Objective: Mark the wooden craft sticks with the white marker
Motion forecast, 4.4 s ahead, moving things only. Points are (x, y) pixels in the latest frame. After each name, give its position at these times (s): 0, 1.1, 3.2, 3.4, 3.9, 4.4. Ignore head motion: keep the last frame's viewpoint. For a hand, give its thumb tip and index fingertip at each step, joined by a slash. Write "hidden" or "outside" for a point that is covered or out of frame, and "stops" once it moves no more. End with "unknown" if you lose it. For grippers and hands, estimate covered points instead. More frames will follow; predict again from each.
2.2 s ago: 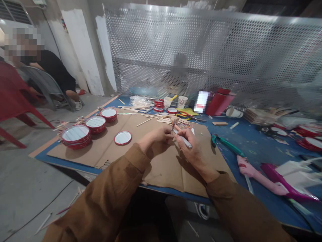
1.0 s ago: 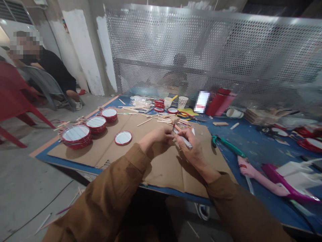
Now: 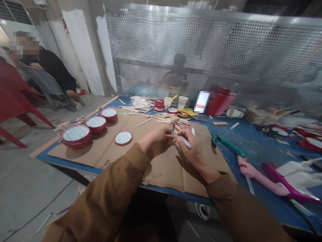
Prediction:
white marker: (184, 141) (187, 140) (192, 138) (192, 135) (190, 135) (187, 133)
right hand: (175, 135)/(178, 138) (177, 135)/(180, 137) (183, 129)/(182, 131) (185, 127)/(180, 131) (182, 126)/(180, 131) (179, 124)/(178, 128)

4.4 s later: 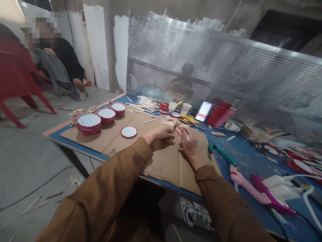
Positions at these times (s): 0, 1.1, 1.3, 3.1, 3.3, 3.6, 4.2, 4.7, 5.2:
white marker: (187, 136) (189, 144) (186, 143) (183, 143) stops
right hand: (181, 127)/(180, 131) (180, 133)/(176, 140) (177, 135)/(173, 139) (175, 137)/(171, 140) stops

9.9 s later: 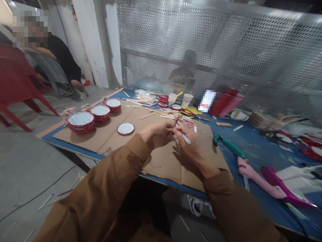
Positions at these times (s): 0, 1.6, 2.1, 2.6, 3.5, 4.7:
white marker: (185, 137) (194, 133) (189, 134) stops
right hand: (173, 130)/(171, 135) (184, 125)/(187, 127) (178, 127)/(181, 130) (177, 129)/(179, 132) (180, 128)/(182, 131) (178, 128)/(179, 130)

